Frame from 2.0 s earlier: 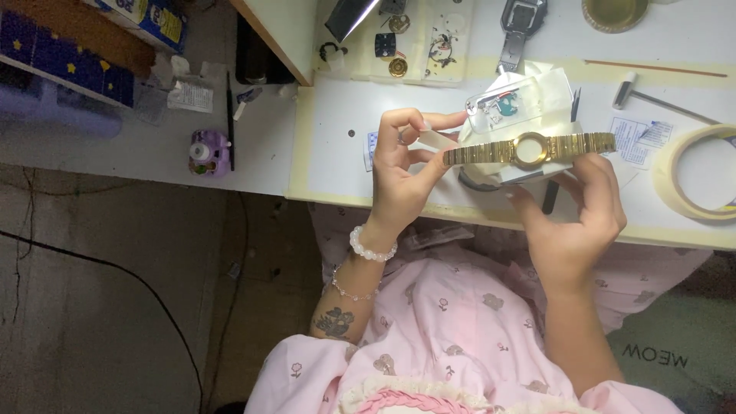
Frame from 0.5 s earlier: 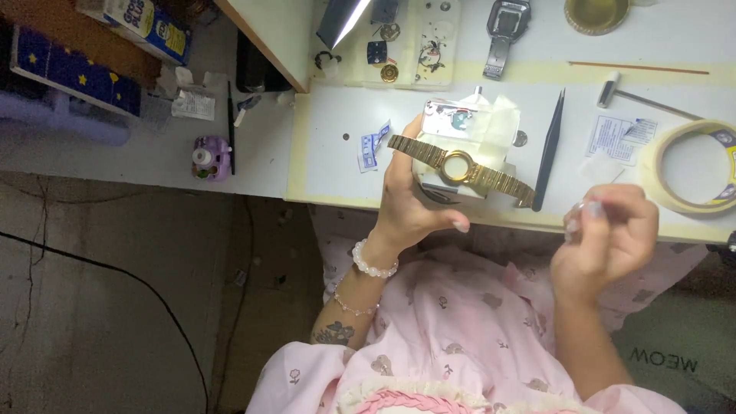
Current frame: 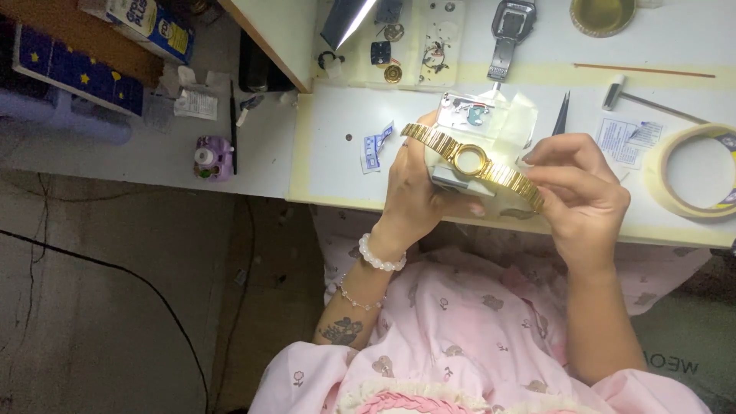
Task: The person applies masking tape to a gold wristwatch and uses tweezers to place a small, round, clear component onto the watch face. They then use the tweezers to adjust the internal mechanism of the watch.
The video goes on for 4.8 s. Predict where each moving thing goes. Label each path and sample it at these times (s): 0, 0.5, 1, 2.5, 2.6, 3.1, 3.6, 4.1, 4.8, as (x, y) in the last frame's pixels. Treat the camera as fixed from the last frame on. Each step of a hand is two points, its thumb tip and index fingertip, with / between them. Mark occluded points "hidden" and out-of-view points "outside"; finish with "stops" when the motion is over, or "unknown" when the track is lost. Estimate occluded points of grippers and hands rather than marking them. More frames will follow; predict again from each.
roll of masking tape: (697, 171) (697, 171) (697, 171) (697, 171) (697, 171) (697, 171) (697, 171) (697, 171) (596, 244)
left hand: (491, 215)/(442, 115) (487, 211)/(440, 112) (463, 240)/(439, 109) (486, 181)/(469, 175) (487, 184)/(471, 182) (480, 206)/(474, 182) (513, 190)/(412, 139) (488, 182)/(409, 148) (537, 304)/(537, 285)
right hand: (522, 188)/(527, 171) (511, 188)/(515, 187) (505, 185)/(511, 185) (495, 191)/(508, 186) (499, 188)/(513, 188) (504, 187)/(515, 185) (499, 186)/(506, 177) (640, 196)/(674, 183) (559, 283)/(577, 278)

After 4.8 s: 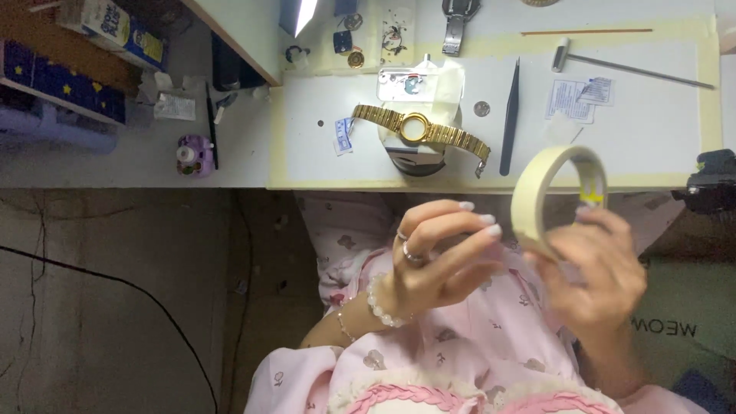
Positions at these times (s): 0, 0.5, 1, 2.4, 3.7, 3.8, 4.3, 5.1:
gold wristwatch: (414, 129) (414, 129) (414, 129) (414, 129) (414, 129) (414, 129) (411, 143) (412, 141)
roll of masking tape: (560, 201) (523, 276) (569, 235) (524, 260) (651, 119) stops
strip of masking tape: hidden hidden (523, 289) (489, 323) (455, 228) (457, 223) (488, 212) (484, 187)
left hand: (503, 259)/(497, 238) (485, 272)/(490, 278) (496, 309)/(502, 310) (495, 331)/(486, 342) (466, 268)/(437, 258) (470, 263)/(442, 251) (501, 260)/(476, 236) (493, 232)/(483, 200)
right hand: (533, 245)/(549, 238) (482, 321)/(505, 304) (526, 267)/(551, 268) (516, 317)/(519, 309) (510, 155)/(502, 140) (500, 152)/(489, 140) (507, 184)/(495, 178) (487, 146)/(491, 142)

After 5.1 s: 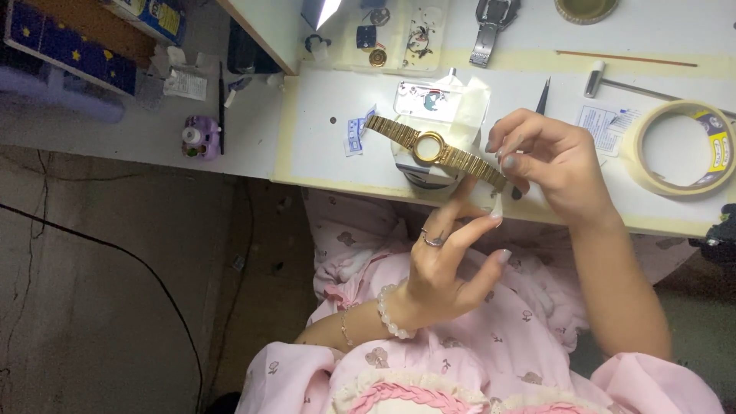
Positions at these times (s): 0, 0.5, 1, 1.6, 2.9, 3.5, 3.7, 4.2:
gold wristwatch: (429, 148) (429, 148) (429, 148) (429, 148) (429, 148) (429, 148) (426, 149) (449, 170)
tape-covered stand with clear case on top: (439, 129) (439, 129) (439, 129) (439, 129) (434, 127) (436, 123) (436, 124) (452, 138)
left hand: (502, 251)/(495, 218) (506, 241)/(491, 210) (469, 223)/(453, 208) (448, 197)/(441, 207) (428, 176)/(416, 192) (428, 174)/(383, 130) (446, 189)/(393, 135) (468, 195)/(403, 135)
right hand: (504, 161)/(509, 157) (483, 149)/(491, 153) (486, 153)/(491, 160) (484, 152)/(487, 161) (477, 146)/(489, 164) (483, 134)/(507, 150) (477, 161)/(492, 115) (494, 141)/(494, 140)

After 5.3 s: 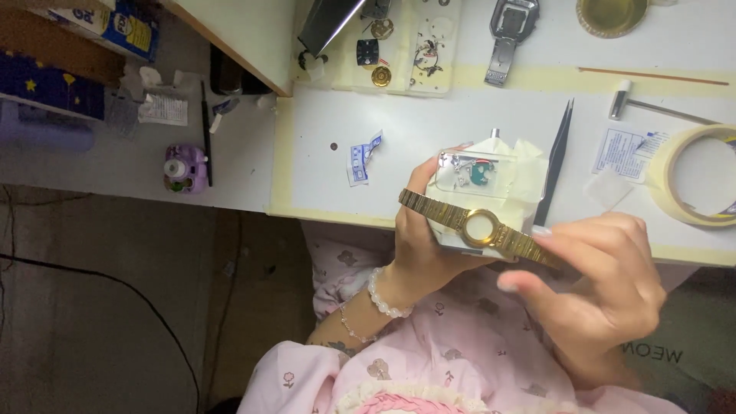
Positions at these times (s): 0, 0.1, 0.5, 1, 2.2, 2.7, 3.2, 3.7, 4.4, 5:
gold wristwatch: (480, 228) (481, 228) (483, 227) (486, 227) (484, 230) (494, 232) (498, 234) (498, 234) (496, 232) (425, 208)
tape-covered stand with clear case on top: (489, 199) (490, 199) (492, 200) (492, 200) (490, 198) (490, 203) (492, 204) (492, 204) (494, 202) (425, 178)
black tweezers: (554, 164) (554, 164) (554, 164) (554, 164) (554, 164) (554, 164) (554, 164) (554, 164) (609, 145) (623, 195)
left hand: (515, 249)/(447, 156) (514, 248)/(448, 159) (516, 244)/(441, 163) (513, 248)/(446, 161) (507, 248)/(444, 161) (517, 249)/(445, 168) (488, 264)/(424, 180) (417, 234)/(405, 210) (514, 242)/(454, 163) (461, 220)/(390, 150)
right hand: (494, 278)/(545, 238) (504, 256)/(531, 238) (513, 249)/(526, 233) (530, 248)/(539, 236) (490, 244)/(485, 227) (491, 244)/(488, 228) (726, 221)/outside (549, 187)/(574, 171) (594, 178)/(624, 167) (591, 201)/(617, 177)

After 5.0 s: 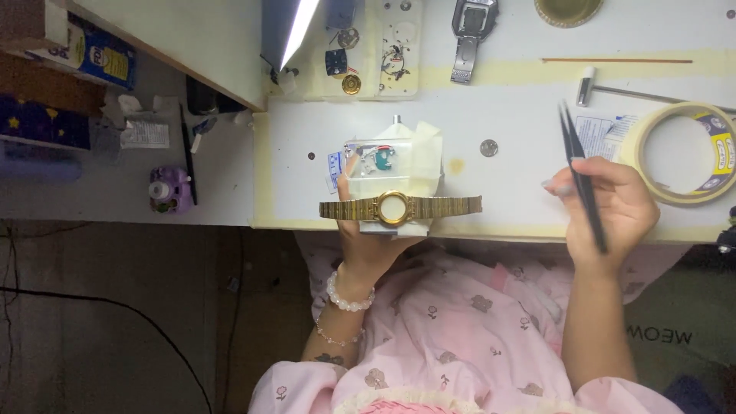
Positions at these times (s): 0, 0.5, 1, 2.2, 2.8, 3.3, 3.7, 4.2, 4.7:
gold wristwatch: (393, 208) (378, 209) (389, 207) (402, 214) (404, 227) (458, 272) (402, 308) (358, 289) (379, 322)
tape-covered stand with clear case on top: (392, 179) (377, 179) (390, 179) (416, 181) (421, 179) (413, 170) stops
black tweezers: (583, 179) (560, 185) (556, 188) (493, 217) (461, 299) (520, 377) (429, 385) outside outside
left hand: (436, 217)/(359, 155) (425, 217)/(351, 160) (433, 220)/(351, 159) (445, 227)/(373, 162) (449, 222)/(371, 160) (376, 291)/(335, 253) (424, 334)/(380, 301) (373, 323)/(370, 286) (397, 355)/(382, 334)
right hand: (562, 188)/(585, 162) (543, 185)/(555, 176) (547, 186)/(558, 178) (458, 229)/(479, 215) (450, 259)/(468, 252) (472, 320)/(494, 312) (436, 316)/(435, 322) (447, 358)/(440, 330) (439, 372)/(411, 334)

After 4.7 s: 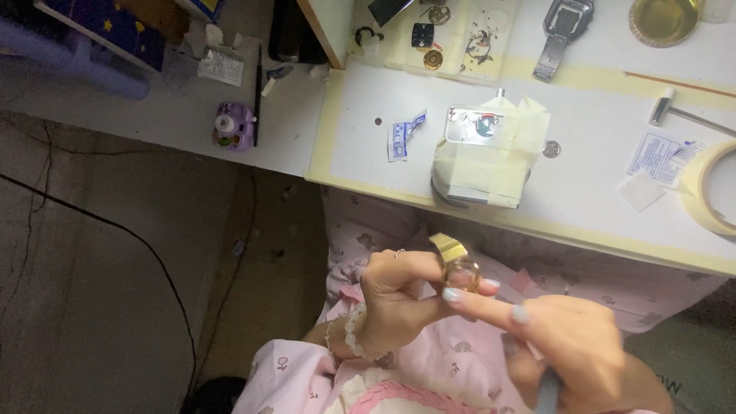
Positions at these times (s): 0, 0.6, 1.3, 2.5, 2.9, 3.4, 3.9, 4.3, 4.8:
gold wristwatch: (462, 276) (497, 286) (510, 167) (501, 165) (514, 145) (528, 134) (542, 156) stops
tape-covered stand with clear case on top: (490, 152) (490, 152) (490, 152) (490, 152) (490, 152) (490, 152) (490, 152) (535, 135) (512, 141)
black tweezers: (547, 393) (619, 317) (665, 204) (636, 180) (629, 158) (625, 148) (673, 196) (642, 187) (627, 191)
left hand: (470, 313)/(458, 290) (477, 286)/(483, 280) (479, 162)/(488, 148) (465, 157)/(476, 148) (477, 142)/(491, 131) (497, 133)/(510, 122) (518, 192)/(492, 91) (516, 186)/(482, 95) (497, 187)/(472, 106)
right hand: (508, 335)/(492, 293) (530, 305)/(535, 246) (570, 201)/(580, 181) (561, 187)/(575, 165) (567, 159)/(579, 141) (577, 145)/(582, 123) (712, 170)/(649, 159) (628, 183)/(631, 169) (603, 192)/(620, 169)

